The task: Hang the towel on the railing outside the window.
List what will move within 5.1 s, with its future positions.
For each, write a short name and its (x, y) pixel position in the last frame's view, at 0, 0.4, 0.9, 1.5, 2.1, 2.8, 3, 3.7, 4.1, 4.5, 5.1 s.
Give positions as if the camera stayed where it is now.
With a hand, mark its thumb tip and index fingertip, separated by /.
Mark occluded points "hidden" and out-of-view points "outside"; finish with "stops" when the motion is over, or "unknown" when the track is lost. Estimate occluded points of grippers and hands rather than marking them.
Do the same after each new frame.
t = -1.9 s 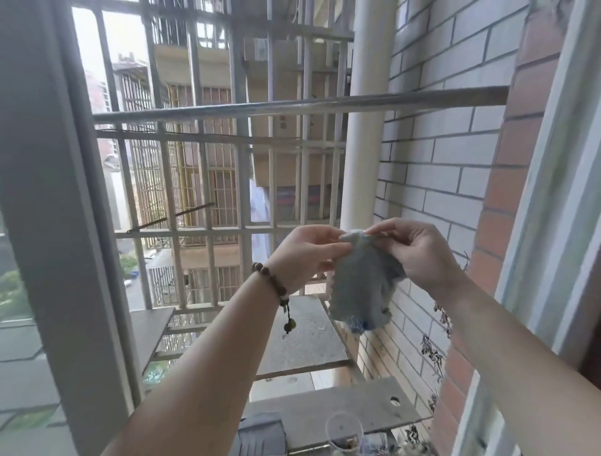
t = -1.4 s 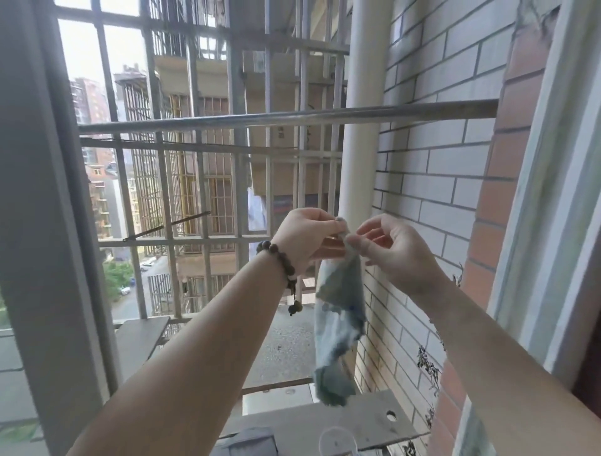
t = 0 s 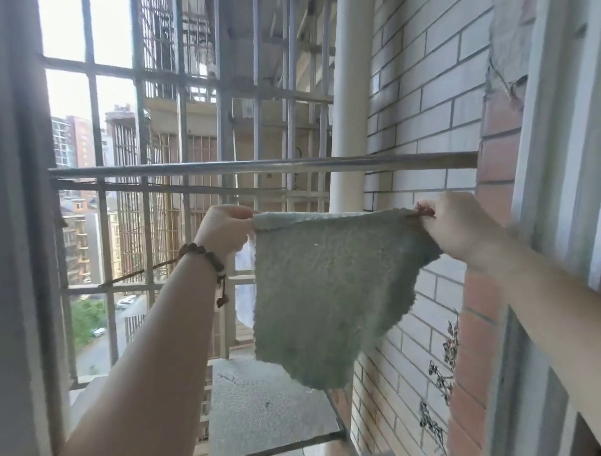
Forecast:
gray-green towel with scalloped edges: (333, 287) (329, 227) (336, 192) stops
left hand: (268, 220)/(267, 219) (262, 151)/(268, 152) (286, 128)/(288, 134) (291, 156)/(291, 157) (294, 156)/(294, 158) (294, 161)/(295, 157) (297, 169)/(298, 157) (299, 162)/(301, 155) (299, 163)/(302, 159) (264, 203)/(254, 206) (275, 220)/(275, 227)
right hand: (421, 214)/(416, 224) (412, 146)/(416, 144) (375, 129)/(377, 131) (377, 153)/(373, 157) (372, 152)/(374, 156) (369, 159)/(370, 159) (364, 169)/(368, 148) (366, 151)/(366, 153) (366, 154)/(369, 150) (386, 208)/(407, 202) (395, 223)/(392, 226)

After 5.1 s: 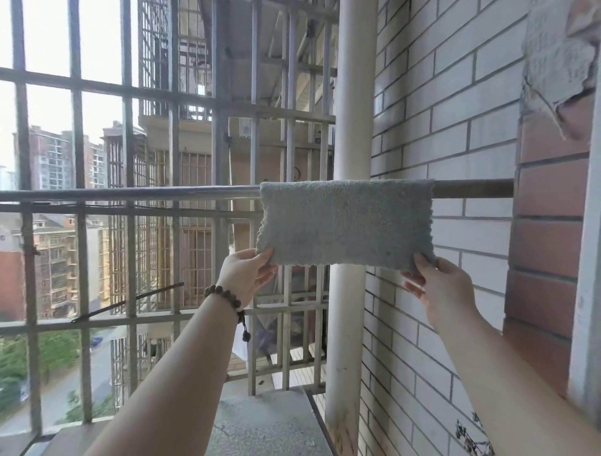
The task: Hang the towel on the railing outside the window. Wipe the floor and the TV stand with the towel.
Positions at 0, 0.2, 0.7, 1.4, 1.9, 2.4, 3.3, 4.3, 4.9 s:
left hand: (274, 251)/(274, 258) (268, 254)/(270, 260) (264, 336)/(248, 315) outside unknown
right hand: (413, 257)/(411, 260) (410, 254)/(409, 261) (391, 329)/(384, 328) outside unknown

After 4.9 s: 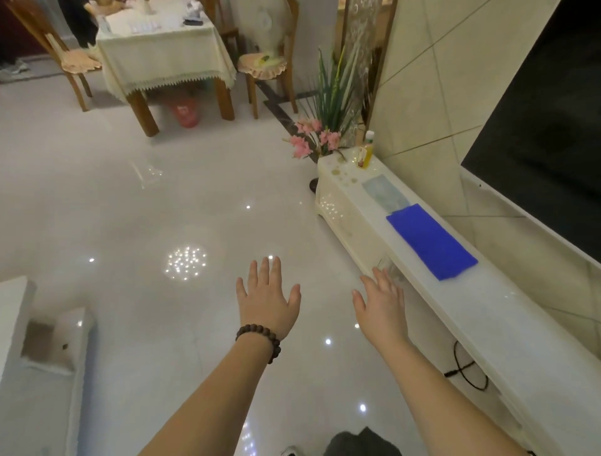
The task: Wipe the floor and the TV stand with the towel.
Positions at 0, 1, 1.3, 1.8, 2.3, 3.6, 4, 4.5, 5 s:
gray cloth with light blue trim: (385, 193) (385, 193) (385, 193) (385, 193) (383, 190) (381, 184) (381, 170) (377, 186) (379, 190)
left hand: (295, 280)/(273, 253) (365, 146)/(362, 136) (363, 149)/(367, 141) (372, 178)/(380, 172) (370, 193)/(380, 181) (376, 176)/(376, 174) (380, 173)/(381, 168) (375, 178)/(378, 175) (352, 176)/(359, 173)
right hand: (357, 287)/(362, 273) (387, 165)/(395, 167) (381, 166)/(389, 170) (388, 191)/(395, 192) (386, 199)/(398, 197) (396, 187)/(397, 190) (380, 173)/(380, 168) (385, 182)/(391, 187) (369, 188)/(380, 184)

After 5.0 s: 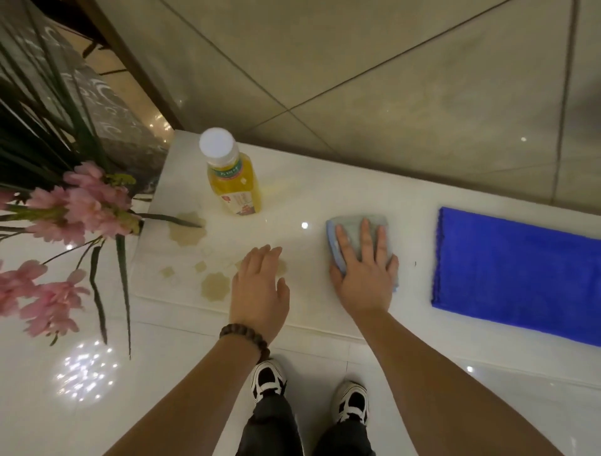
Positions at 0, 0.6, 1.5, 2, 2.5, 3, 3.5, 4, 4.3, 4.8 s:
gray cloth with light blue trim: (362, 249) (360, 283) outside outside (95, 446) (122, 394) (84, 425) (70, 419) (72, 427) (124, 388)
left hand: (279, 279)/(278, 247) (228, 387)/(187, 338) unknown
right hand: (333, 260)/(345, 226) (360, 309)/(348, 269) outside outside outside/(80, 441) (118, 411)/(101, 404) (84, 442)/(67, 444) (73, 434)/(55, 437) (74, 447)/(56, 447) (123, 404)/(108, 400)

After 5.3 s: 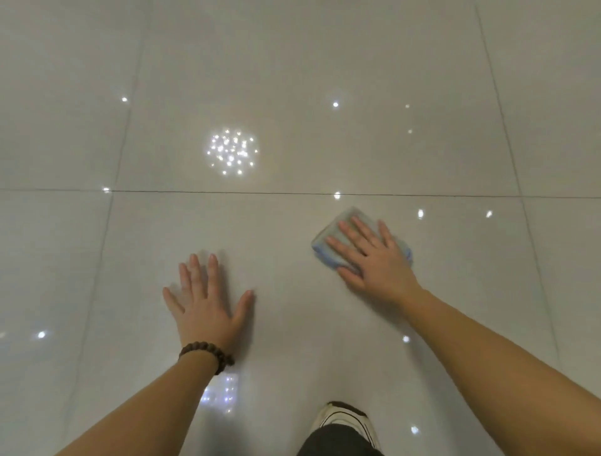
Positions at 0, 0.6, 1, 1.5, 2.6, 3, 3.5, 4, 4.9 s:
gray cloth with light blue trim: (361, 246) (293, 184) (201, 183) (100, 271) (218, 307) (131, 369) (90, 359) (198, 322) (217, 391)
left hand: (248, 290)/(209, 257) (180, 315)/(131, 300) (180, 314)/(138, 302) (181, 313)/(141, 305) (136, 444)/(63, 428) (159, 449)/(68, 427) (165, 454)/(75, 423) (168, 454)/(70, 425) outside/(176, 432)
right hand: (340, 263)/(332, 234) (263, 186)/(276, 164) (173, 193)/(174, 169) (104, 296)/(81, 293) (206, 330)/(213, 287) (103, 412)/(88, 382) (76, 393)/(63, 374) (181, 342)/(167, 313) (205, 427)/(189, 393)

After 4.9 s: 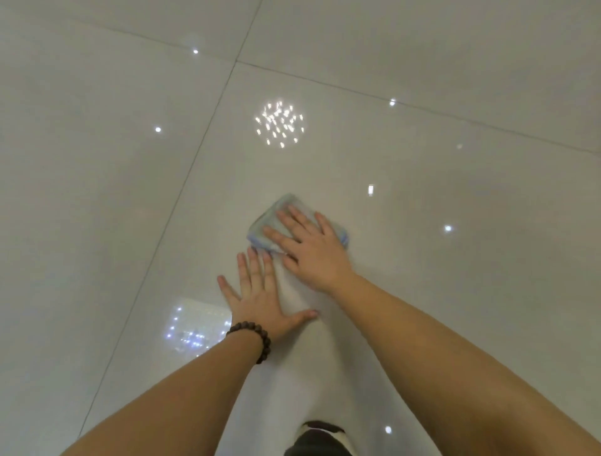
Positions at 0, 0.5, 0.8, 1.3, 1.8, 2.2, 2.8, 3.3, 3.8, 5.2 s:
gray cloth with light blue trim: (297, 231) (343, 276) (464, 363) (542, 350) (554, 321) (527, 330) outside outside (401, 372) (377, 337)
left hand: (319, 306)/(259, 250) (306, 317)/(261, 253) (339, 377)/(293, 304) (363, 404)/(300, 313) (368, 408)/(304, 316) (369, 412)/(309, 319) (365, 410)/(307, 319) (358, 405)/(304, 318) (254, 435)/(187, 388) (258, 439)/(181, 387)
right hand: (283, 254)/(271, 229) (321, 296)/(318, 264) (429, 364)/(458, 334) (516, 337)/(539, 315) (545, 306)/(553, 284) (506, 332)/(506, 303) (582, 406)/outside (535, 436)/(564, 423) (371, 371)/(382, 341) (363, 337)/(360, 307)

